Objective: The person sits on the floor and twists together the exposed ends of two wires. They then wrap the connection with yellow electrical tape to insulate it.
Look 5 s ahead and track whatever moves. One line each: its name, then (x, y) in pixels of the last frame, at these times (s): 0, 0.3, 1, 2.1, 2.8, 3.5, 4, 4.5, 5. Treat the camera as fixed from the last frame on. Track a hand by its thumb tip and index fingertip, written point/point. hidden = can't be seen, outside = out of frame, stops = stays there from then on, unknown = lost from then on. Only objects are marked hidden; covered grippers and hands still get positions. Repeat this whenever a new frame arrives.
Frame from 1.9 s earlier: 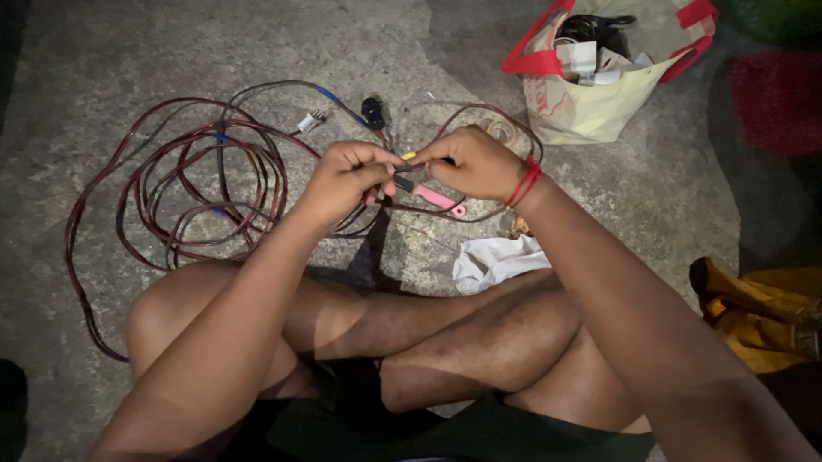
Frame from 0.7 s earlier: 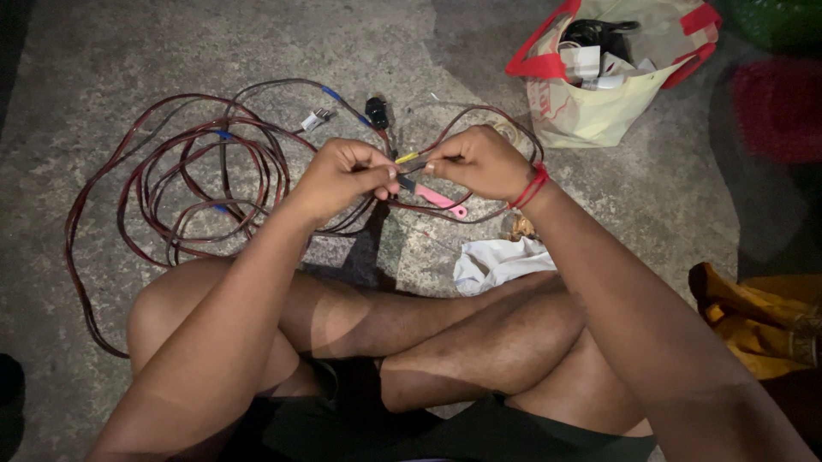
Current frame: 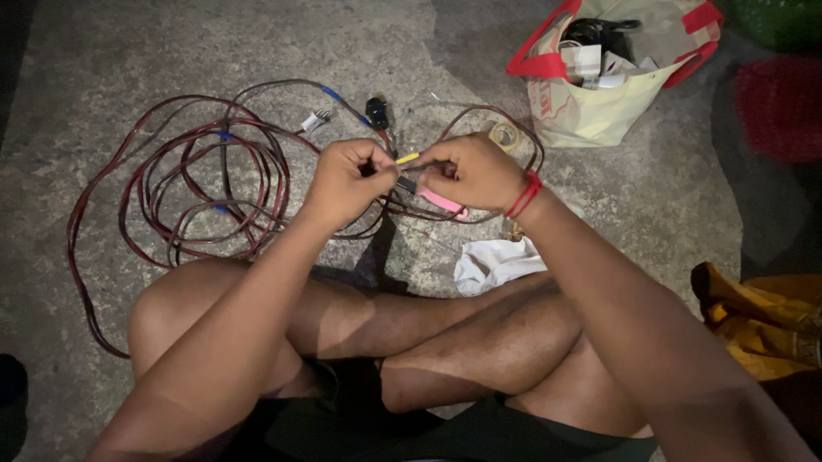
left hand: (393, 173)/(391, 175) (398, 179)/(400, 171) (396, 172)/(402, 175) (393, 169)/(396, 177) (395, 176)/(400, 174) (401, 187)/(398, 179) (389, 177)/(391, 185) (402, 189)/(403, 183) (406, 190)/(406, 178)
right hand: (426, 182)/(419, 167) (417, 176)/(415, 169) (425, 173)/(416, 171) (429, 178)/(419, 170) (435, 169)/(428, 169) (430, 173)/(424, 170) (444, 168)/(428, 165) (425, 183)/(417, 182) (428, 182)/(422, 183)

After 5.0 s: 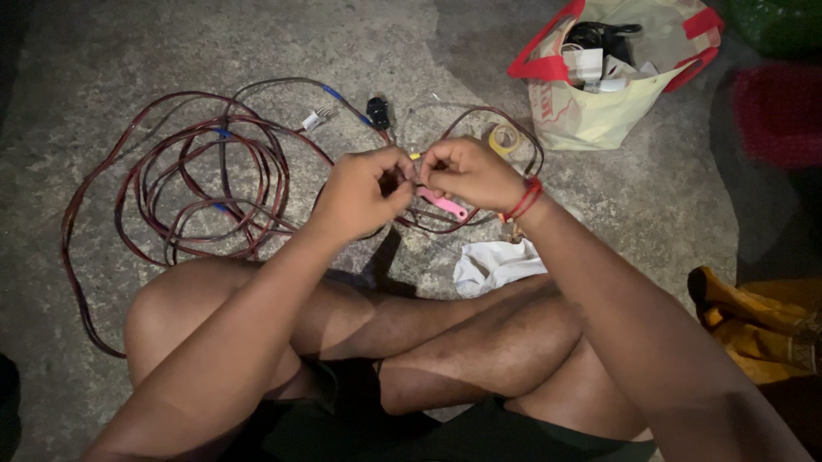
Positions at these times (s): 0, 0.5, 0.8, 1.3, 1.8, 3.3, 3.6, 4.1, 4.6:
red and black electrical cable: (416, 184) (416, 189) (411, 192) (412, 195) (416, 189) (410, 206) (411, 207) (408, 204) (415, 193)
left hand: (407, 189)/(407, 177) (408, 189)/(404, 185) (405, 181)/(408, 187) (403, 185)/(409, 193) (403, 189)/(402, 177) (402, 193)/(408, 198) (402, 193)/(407, 203) (402, 185)/(410, 189) (405, 194)/(406, 191)
right hand: (429, 182)/(423, 182) (423, 187)/(420, 184) (422, 184)/(422, 179) (424, 187)/(425, 182) (428, 183)/(426, 179) (423, 198)/(420, 192) (424, 198)/(421, 191) (424, 196)/(420, 191) (426, 186)/(424, 178)

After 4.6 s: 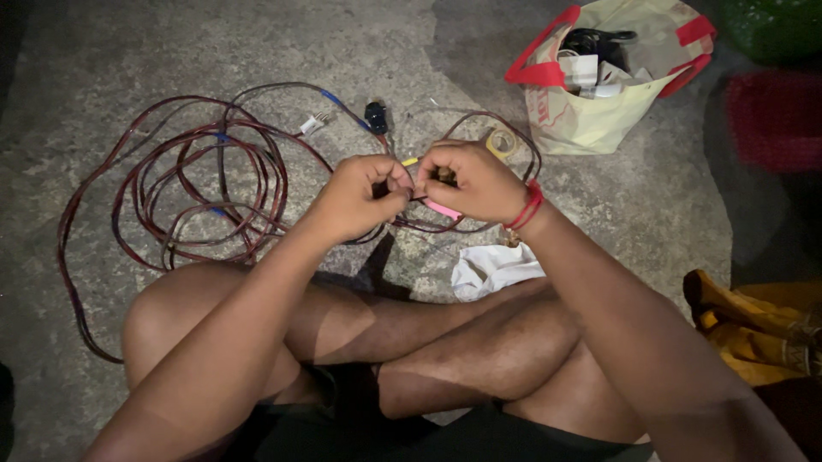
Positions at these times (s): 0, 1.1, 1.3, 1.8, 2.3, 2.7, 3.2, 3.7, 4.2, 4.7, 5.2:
red and black electrical cable: (415, 196) (410, 198) (411, 198) (418, 208) (415, 201) (414, 200) (412, 199) (412, 199) (414, 198) (408, 207) (406, 218)
left hand: (404, 197)/(406, 194) (402, 192)/(404, 200) (404, 194)/(404, 199) (409, 207)/(407, 196) (403, 204)/(404, 197) (401, 202)/(402, 196) (400, 201)/(400, 198) (402, 195)/(402, 202) (403, 195)/(404, 189) (397, 188)/(407, 197) (403, 201)/(416, 219)
right hand: (426, 189)/(424, 181) (419, 196)/(418, 187) (417, 194)/(420, 188) (426, 192)/(427, 200) (431, 186)/(425, 190) (429, 195)/(420, 194) (425, 192)/(414, 189) (421, 195)/(425, 178) (427, 195)/(418, 188) (425, 199)/(414, 195) (423, 208)/(414, 202)

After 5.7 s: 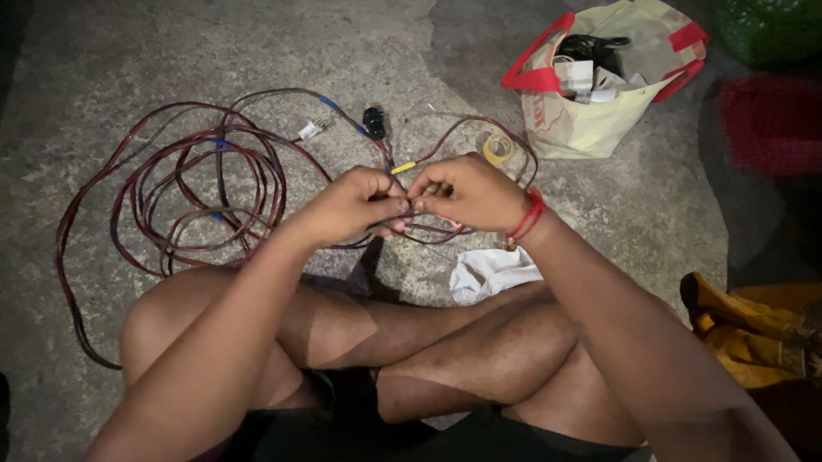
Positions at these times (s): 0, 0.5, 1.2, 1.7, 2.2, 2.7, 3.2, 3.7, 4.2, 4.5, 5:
red and black electrical cable: (411, 213) (417, 208) (414, 218) (406, 194) (407, 189) (410, 188) (417, 199) (401, 195) stops
yellow electrical tape roll: (497, 148) (497, 148) (497, 148) (496, 149) (495, 150) (483, 155) (441, 122) (404, 152) (405, 164) (405, 166) (397, 166)
left hand: (408, 204)/(410, 211) (406, 205)/(404, 195) (407, 213)/(407, 221) (398, 192)/(398, 190) (397, 192)/(397, 185) (403, 199)/(409, 179) (416, 205)/(416, 181) (399, 177)/(402, 143) (377, 149)/(406, 147) (397, 159)/(404, 152) (389, 154)/(403, 146)
right hand: (423, 206)/(416, 197) (426, 201)/(429, 200) (423, 209)/(419, 205) (440, 170)/(432, 162) (495, 168)/(492, 148) (487, 166)/(493, 161) (450, 155)/(452, 138) (423, 182)/(422, 153) (422, 179)/(420, 171) (429, 163)/(418, 166) (415, 186)/(406, 177)

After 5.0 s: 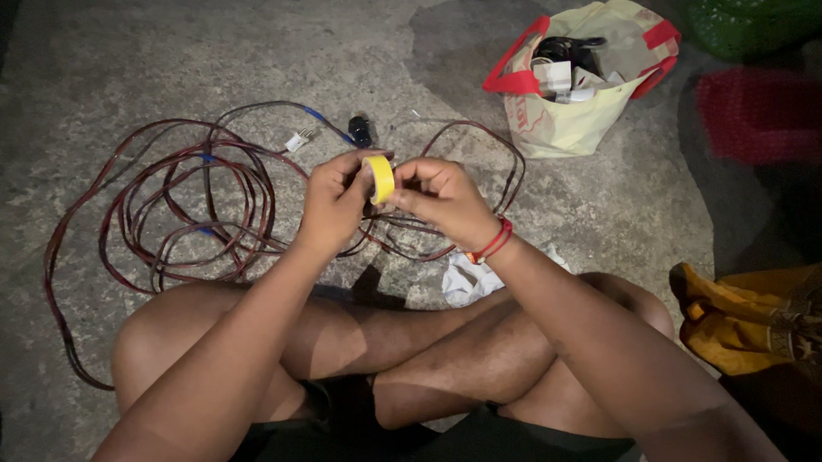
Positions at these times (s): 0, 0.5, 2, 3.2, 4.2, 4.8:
red and black electrical cable: (387, 208) (388, 209) (396, 185) (399, 188) (401, 185) (407, 186)
yellow electrical tape roll: (379, 178) (382, 181) (396, 160) (414, 178) (415, 172) (425, 170)
left hand: (372, 166)/(385, 156) (374, 170)/(393, 161) (380, 179)/(378, 175) (395, 197)/(414, 156) (396, 193)/(411, 141) (397, 202)/(421, 151)
right hand: (398, 197)/(389, 188) (394, 199)/(387, 194) (428, 156)/(415, 156) (426, 179)/(411, 182) (429, 174)/(402, 171) (433, 177)/(423, 184)

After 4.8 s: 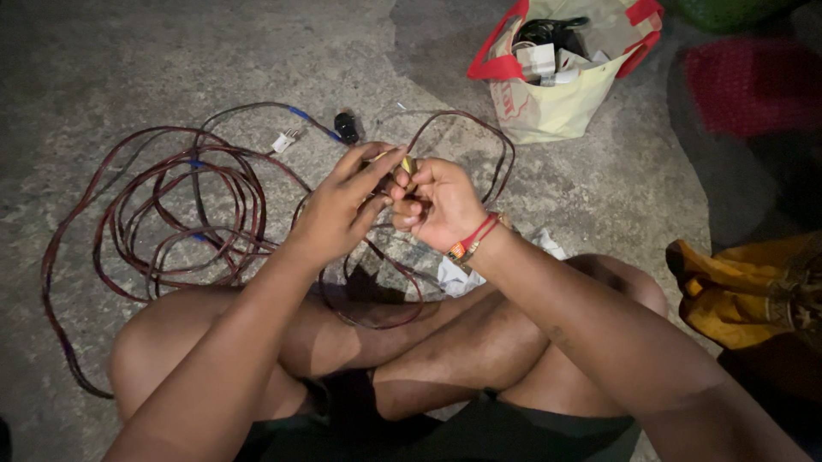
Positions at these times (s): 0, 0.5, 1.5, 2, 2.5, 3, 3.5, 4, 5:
yellow electrical tape roll: (406, 167) (409, 167) (402, 170) (398, 171) (404, 165) (402, 164) (386, 162) (380, 160) (387, 176)
left hand: (383, 201)/(402, 148) (378, 198)/(400, 148) (378, 197)/(397, 147) (374, 196)/(391, 144) (380, 197)/(397, 149) (377, 196)/(397, 149) (378, 184)/(379, 132) (376, 184)/(374, 133) (382, 201)/(385, 159)
right hand: (418, 174)/(409, 181) (412, 189)/(406, 178) (413, 178)/(401, 181) (418, 186)/(394, 177) (411, 180)/(404, 180) (411, 182)/(405, 180) (413, 170)/(395, 151) (400, 169)/(392, 142) (402, 171)/(406, 161)

